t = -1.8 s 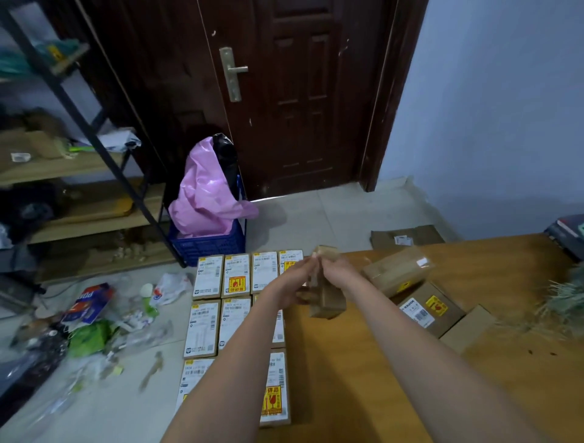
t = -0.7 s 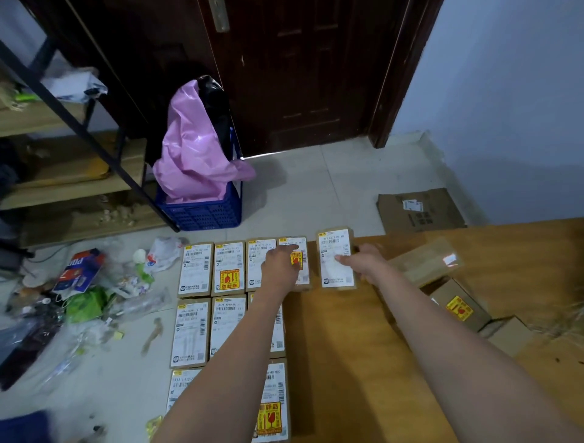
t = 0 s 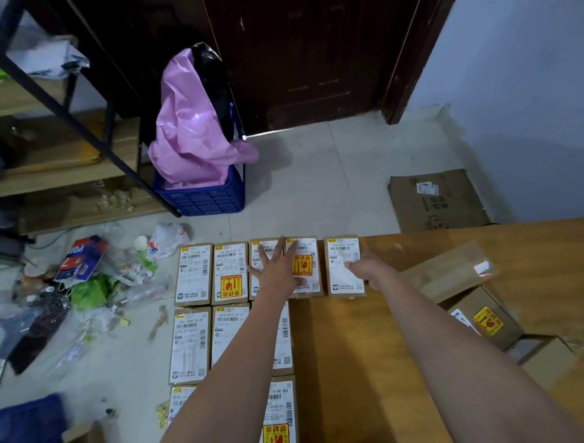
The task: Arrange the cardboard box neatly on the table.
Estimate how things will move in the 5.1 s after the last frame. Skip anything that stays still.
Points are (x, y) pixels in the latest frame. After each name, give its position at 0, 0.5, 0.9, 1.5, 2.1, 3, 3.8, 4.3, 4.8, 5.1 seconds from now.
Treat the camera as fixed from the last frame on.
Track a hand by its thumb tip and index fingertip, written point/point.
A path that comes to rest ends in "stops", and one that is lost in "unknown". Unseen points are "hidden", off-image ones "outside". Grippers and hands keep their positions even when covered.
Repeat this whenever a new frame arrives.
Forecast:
flat cardboard box with white barcode label: (543, 360) (543, 360) (543, 360) (543, 360) (494, 383) (535, 377) (365, 377) (356, 342) (344, 333) (340, 328)
flat cardboard box with barcode label and yellow sticker: (484, 320) (484, 320) (484, 320) (484, 320) (478, 340) (491, 368) stops
left hand: (303, 281)/(294, 239) (303, 281)/(295, 239) (302, 281)/(294, 239) (368, 285)/(367, 253) (458, 367)/(454, 333) (447, 368)/(434, 338) (344, 404)/(330, 362) (297, 365)/(289, 331) (280, 360)/(274, 318) (280, 363)/(275, 319)
right hand: (344, 264)/(347, 261) (339, 264)/(345, 263) (341, 265)/(346, 264) (405, 272)/(416, 256) (509, 365)/(563, 363) (562, 355)/(552, 363) (402, 379)/(402, 373) (383, 365)/(390, 354) (371, 354)/(378, 351) (367, 351)/(378, 342)

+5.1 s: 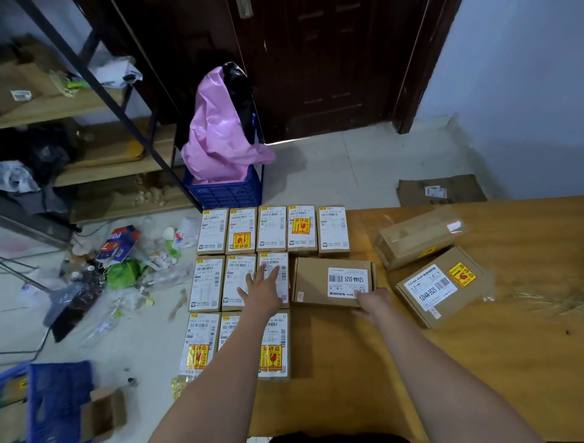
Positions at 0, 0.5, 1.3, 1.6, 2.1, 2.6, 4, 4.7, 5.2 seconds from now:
flat cardboard box with white barcode label: (333, 282) (329, 278) (332, 277) (360, 289) (330, 281) (340, 284) (327, 269) stops
left hand: (278, 298)/(276, 264) (274, 300)/(277, 265) (278, 293)/(277, 262) (327, 258)/(312, 227) (301, 267)/(298, 268) (241, 270)/(238, 267) (225, 282)/(195, 274) (294, 228)/(286, 202) (291, 232)/(285, 200)
right hand: (353, 297)/(364, 294) (349, 290)/(362, 287) (358, 281)/(367, 276) (353, 253)/(364, 230) (359, 258)/(387, 253) (359, 280)/(368, 280) (346, 275)/(360, 267) (335, 220)/(339, 191) (329, 224)/(331, 195)

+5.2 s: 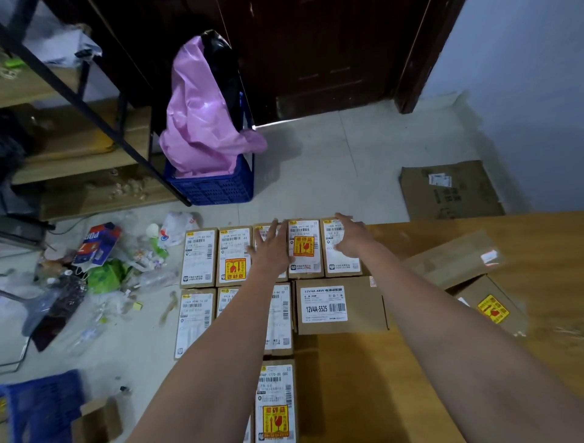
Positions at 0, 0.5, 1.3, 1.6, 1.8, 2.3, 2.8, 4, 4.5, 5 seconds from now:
flat cardboard box with barcode label and yellow sticker: (490, 309) (490, 309) (468, 321) (465, 331) (464, 342) (459, 361) (367, 400) (345, 363) stops
thick taped cardboard box with yellow stickers: (454, 260) (454, 260) (454, 260) (454, 260) (454, 260) (454, 260) (454, 260) (454, 260) (454, 260) (438, 271)
left hand: (293, 259)/(285, 219) (322, 245)/(319, 221) (427, 340)/(415, 330) (437, 352)/(415, 319) (439, 361)/(413, 330) (404, 359)/(397, 321) (313, 398)/(314, 370) (269, 401)/(269, 338) (293, 343)/(282, 305) (357, 285)/(354, 266)
right hand: (337, 247)/(339, 210) (373, 228)/(386, 201) (492, 330)/(525, 303) (479, 334)/(519, 312) (476, 334)/(516, 321) (497, 374)/(490, 364) (404, 419)/(402, 403) (373, 369)/(389, 354) (417, 335)/(439, 320) (441, 275)/(440, 247)

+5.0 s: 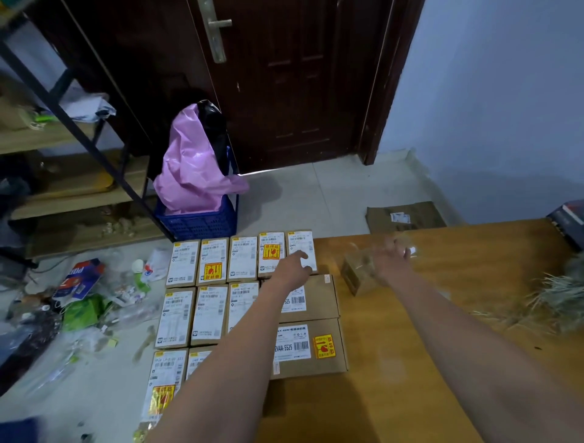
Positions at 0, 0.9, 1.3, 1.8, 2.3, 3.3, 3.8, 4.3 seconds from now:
thick taped cardboard box with yellow stickers: (376, 267) (366, 254) (336, 259) (313, 290) (341, 308) (370, 315) (365, 316) (365, 317)
left hand: (306, 268)/(305, 256) (319, 260)/(314, 265) (311, 254)/(306, 269) (287, 289)/(274, 262) (299, 273)/(284, 250) (287, 293)/(286, 283) (300, 312)/(297, 295) (301, 311)/(298, 294)
right hand: (372, 263)/(372, 244) (360, 282)/(370, 237) (346, 310)/(344, 268) (336, 293)/(352, 246) (327, 301)/(336, 285) (372, 302)/(372, 303) (368, 303)/(367, 303) (367, 302)/(369, 303)

